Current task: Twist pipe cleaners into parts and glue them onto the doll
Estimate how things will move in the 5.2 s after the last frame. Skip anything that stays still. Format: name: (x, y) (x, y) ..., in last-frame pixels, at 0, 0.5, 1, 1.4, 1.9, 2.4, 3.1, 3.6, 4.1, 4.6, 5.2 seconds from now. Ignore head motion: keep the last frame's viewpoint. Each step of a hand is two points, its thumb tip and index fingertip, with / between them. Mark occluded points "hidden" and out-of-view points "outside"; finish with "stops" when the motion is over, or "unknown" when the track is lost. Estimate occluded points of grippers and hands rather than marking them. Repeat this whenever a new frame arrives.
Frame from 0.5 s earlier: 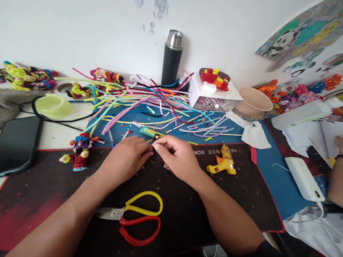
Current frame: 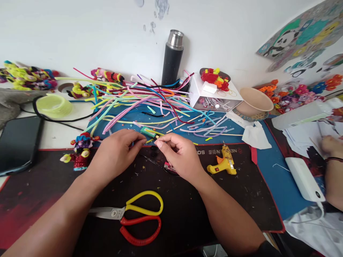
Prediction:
left hand: (145, 140)/(145, 144) (131, 129)/(129, 137) (140, 134)/(138, 137) (151, 156)/(150, 149) (151, 157)/(151, 150) (141, 137)/(147, 137) (151, 146)/(153, 146) (151, 145)/(151, 150) (148, 142)/(147, 144) (155, 149)/(155, 138) (159, 150)/(155, 135)
right hand: (156, 142)/(155, 145) (160, 136)/(160, 141) (159, 137)/(159, 142) (162, 137)/(160, 141) (159, 141)/(157, 144) (158, 141)/(157, 145) (159, 141)/(158, 143) (155, 143)/(155, 144) stops

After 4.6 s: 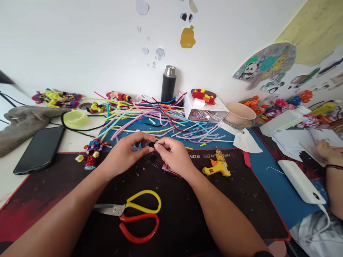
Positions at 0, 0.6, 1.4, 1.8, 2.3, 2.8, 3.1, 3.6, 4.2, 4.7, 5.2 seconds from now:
left hand: (154, 147)/(154, 141) (157, 146)/(154, 137) (155, 142)/(153, 143) (143, 132)/(142, 132) (156, 144)/(151, 147) (126, 123)/(121, 140) (154, 139)/(151, 133) (155, 141)/(150, 142) (156, 141)/(149, 149) (158, 143)/(150, 151) (153, 140)/(146, 150)
right hand: (155, 145)/(154, 148) (154, 143)/(155, 147) (151, 146)/(152, 148) (154, 143)/(156, 146) (154, 142)/(156, 146) (155, 141)/(157, 146) (155, 141)/(156, 145) (151, 142)/(154, 146) (153, 143)/(153, 141) (154, 144)/(152, 143) (159, 141)/(157, 144)

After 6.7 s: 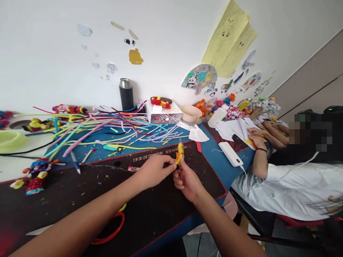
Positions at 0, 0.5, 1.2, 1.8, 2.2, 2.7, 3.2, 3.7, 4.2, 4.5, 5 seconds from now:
yellow hot glue gun: (180, 153) (169, 151) (133, 125) (127, 137) (126, 137) (126, 140) stops
left hand: (175, 165)/(174, 172) (153, 166)/(154, 172) (95, 136)/(95, 147) (94, 139)/(92, 148) (93, 140)/(90, 148) (93, 141)/(90, 149) (94, 141)/(92, 150) (95, 142)/(93, 150) (93, 140)/(91, 149) (94, 141)/(92, 150) (95, 142)/(93, 150)
right hand: (177, 154)/(175, 168) (162, 154)/(163, 165) (124, 128)/(122, 133) (123, 137)/(118, 148) (121, 141)/(116, 149) (118, 142)/(120, 154) (116, 142)/(122, 156) (115, 144)/(124, 157) stops

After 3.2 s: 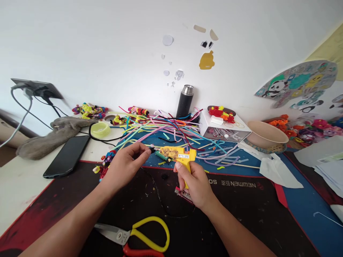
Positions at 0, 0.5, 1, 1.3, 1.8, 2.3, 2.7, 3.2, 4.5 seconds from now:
small black pipe cleaner piece: (152, 150) (153, 151) (151, 149) (152, 150) (153, 151) (151, 149) (152, 149) (152, 149) (146, 144)
left hand: (153, 150)/(148, 156) (153, 150)/(149, 157) (153, 149)/(147, 156) (154, 150)/(148, 157) (154, 151)/(149, 157) (153, 148)/(148, 155) (153, 149)/(148, 155) (152, 149)/(148, 155) (146, 143)/(143, 150)
right hand: (175, 159)/(173, 173) (173, 161)/(175, 176) (173, 161)/(176, 178) (174, 160)/(177, 177) (173, 160)/(176, 176) (172, 161)/(175, 176) (171, 162)/(174, 176) (171, 163)/(174, 176) (179, 157)/(176, 166)

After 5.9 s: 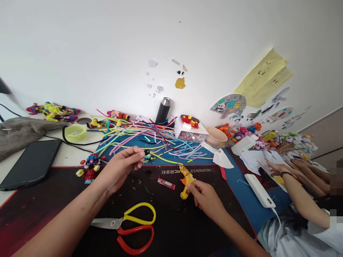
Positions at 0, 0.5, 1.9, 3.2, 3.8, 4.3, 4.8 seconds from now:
small black pipe cleaner piece: (147, 152) (148, 152) (147, 157) (141, 166) (139, 167) (144, 161) (145, 157)
red pipe cleaner doll with blue headdress: (91, 168) (91, 168) (91, 168) (95, 168) (92, 167) (112, 152) (134, 136)
right hand: (186, 181)/(188, 193) (149, 159)/(149, 162) (148, 157)/(149, 161) (142, 166)/(143, 169) (141, 169)/(141, 171) (145, 161)/(146, 166) (146, 156)/(149, 161)

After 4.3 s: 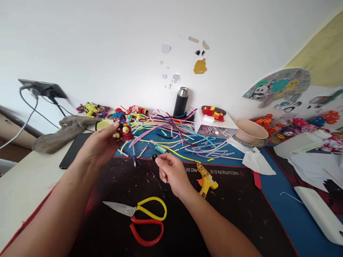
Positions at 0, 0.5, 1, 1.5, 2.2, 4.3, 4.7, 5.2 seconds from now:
red pipe cleaner doll with blue headdress: (126, 146) (143, 131) (154, 139) (155, 140) stops

